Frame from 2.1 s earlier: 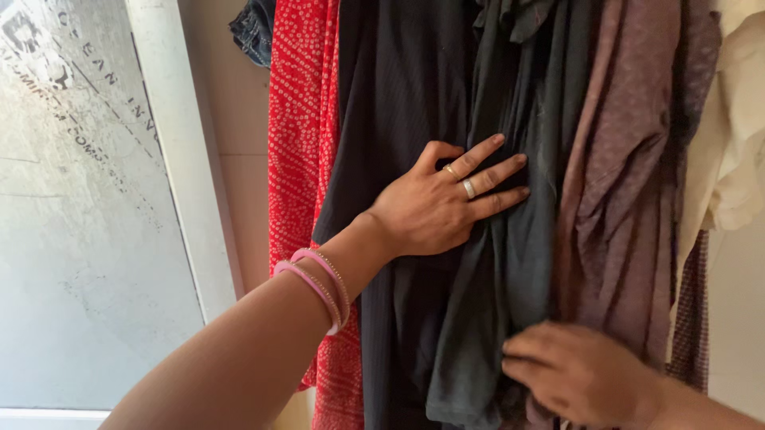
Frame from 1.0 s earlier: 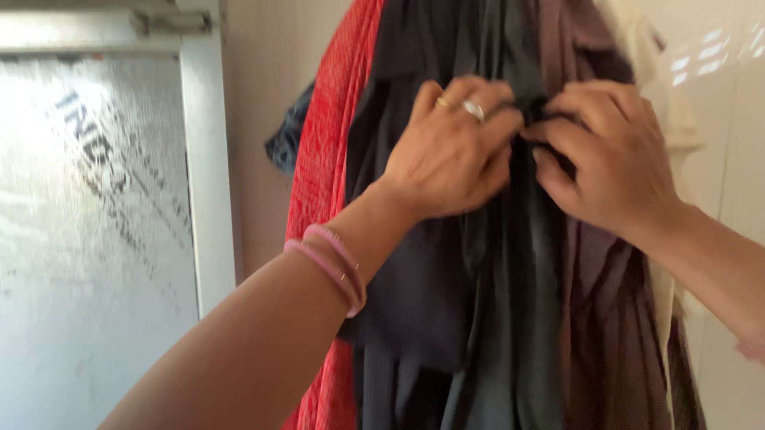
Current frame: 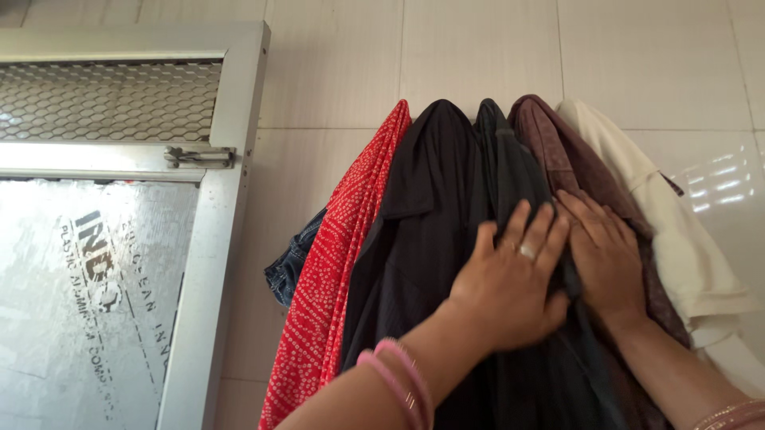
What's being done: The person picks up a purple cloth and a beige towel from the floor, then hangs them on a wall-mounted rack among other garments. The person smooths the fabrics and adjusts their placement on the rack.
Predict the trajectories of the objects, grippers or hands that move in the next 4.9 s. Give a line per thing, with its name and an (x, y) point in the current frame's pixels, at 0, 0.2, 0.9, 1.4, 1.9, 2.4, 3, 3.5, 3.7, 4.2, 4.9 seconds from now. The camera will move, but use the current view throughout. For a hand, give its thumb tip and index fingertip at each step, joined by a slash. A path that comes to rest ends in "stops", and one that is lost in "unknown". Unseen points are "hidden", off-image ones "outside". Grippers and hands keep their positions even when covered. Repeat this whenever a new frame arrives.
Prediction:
left hand: (559, 300)/(553, 221) (563, 382)/(559, 287) (549, 235)/(557, 189) (541, 356)/(551, 295) (498, 340)/(516, 295) (517, 362)/(541, 303) outside/(556, 394) outside outside outside outside
right hand: (569, 241)/(559, 201) (564, 236)/(553, 200) (567, 304)/(559, 286) (564, 289)/(547, 262) (499, 346)/(493, 287) outside outside outside outside outside outside

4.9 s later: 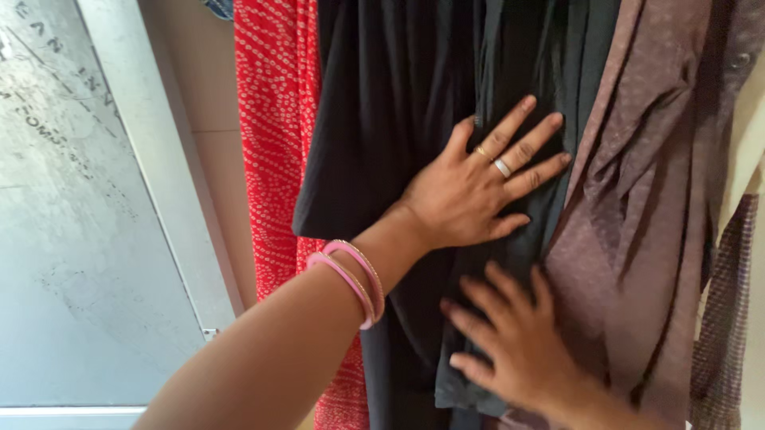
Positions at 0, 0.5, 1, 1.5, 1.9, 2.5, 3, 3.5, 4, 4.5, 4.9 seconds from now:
left hand: (524, 222)/(569, 153) (526, 226)/(566, 162) (524, 233)/(560, 171) (519, 231)/(559, 175) (526, 238)/(565, 164) outside outside outside outside outside outside
right hand: (456, 360)/(454, 307) (462, 355)/(465, 335) (468, 395)/(470, 372) (480, 336)/(479, 317) (529, 260)/(521, 239) outside outside outside outside outside outside

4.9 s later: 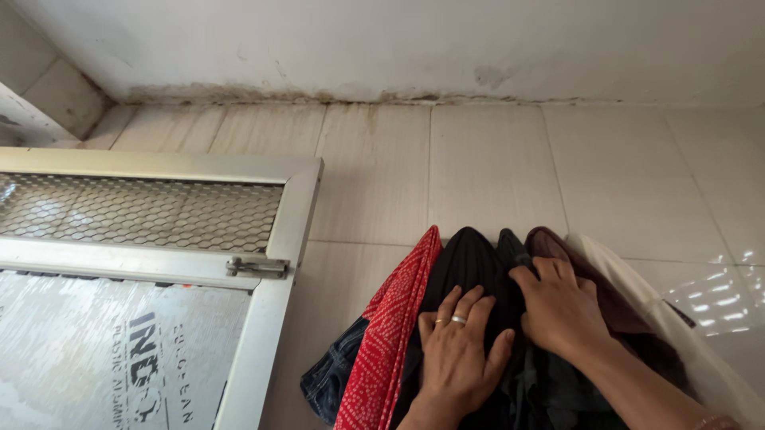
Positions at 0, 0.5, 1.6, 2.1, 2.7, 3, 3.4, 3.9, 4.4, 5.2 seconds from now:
left hand: (508, 334)/(487, 298) (516, 351)/(490, 303) (520, 366)/(517, 352) outside outside outside outside outside outside/(649, 427) outside
right hand: (527, 314)/(518, 274) (560, 333)/(532, 292) (549, 418)/(564, 387) outside outside/(564, 410) outside outside outside outside/(663, 409) outside

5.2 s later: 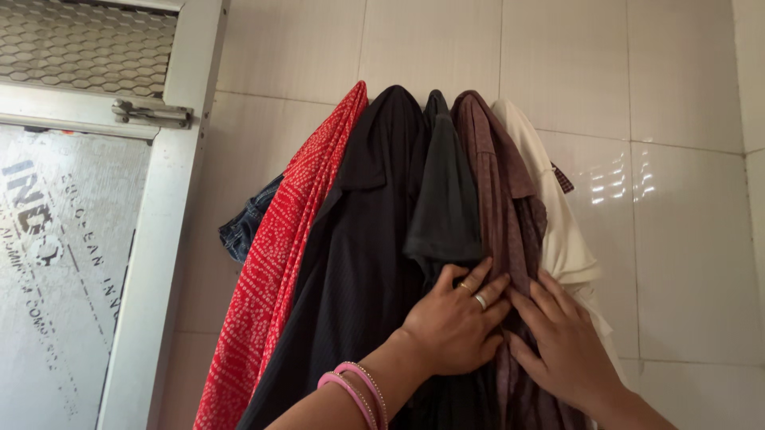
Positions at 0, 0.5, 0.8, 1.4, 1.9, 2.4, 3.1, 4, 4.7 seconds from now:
left hand: (501, 339)/(504, 296) (496, 415)/(507, 369) (456, 346)/(470, 286) (436, 376)/(445, 330) (435, 423)/(448, 361) (421, 344)/(425, 286) (385, 422)/(391, 361) outside outside
right hand: (513, 339)/(518, 291) (524, 387)/(526, 350) (486, 338)/(487, 291) (459, 422)/(450, 371) outside/(454, 387) outside/(455, 402) outside/(459, 417) outside outside

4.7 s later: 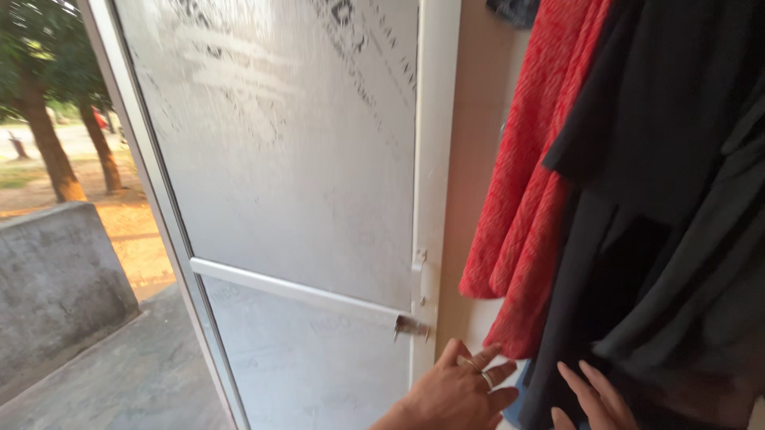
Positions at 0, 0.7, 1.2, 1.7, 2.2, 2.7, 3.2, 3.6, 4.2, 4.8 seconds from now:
purple cloth: hidden outside outside outside outside outside outside outside (369, 418) (367, 374)
left hand: (497, 415)/(509, 394) outside outside outside outside outside outside outside (341, 400)/(341, 407) (374, 307)/(377, 294)
right hand: (552, 404)/(559, 369) outside outside outside outside outside outside outside (368, 400)/(365, 378) (390, 346)/(395, 302)

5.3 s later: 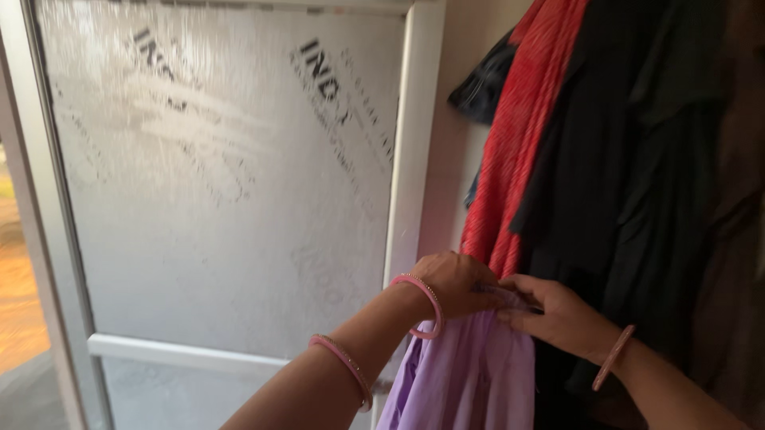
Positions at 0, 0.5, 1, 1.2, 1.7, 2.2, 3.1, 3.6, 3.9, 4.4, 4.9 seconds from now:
purple cloth: (466, 373) (621, 303) outside outside outside outside (731, 15) (694, 9) (682, 10) (678, 19) (688, 23)
left hand: (500, 306)/(496, 291) (687, 223)/(632, 224) outside outside outside outside outside outside outside outside outside
right hand: (499, 312)/(489, 292) (699, 217)/(670, 231) outside outside outside outside outside outside outside outside outside

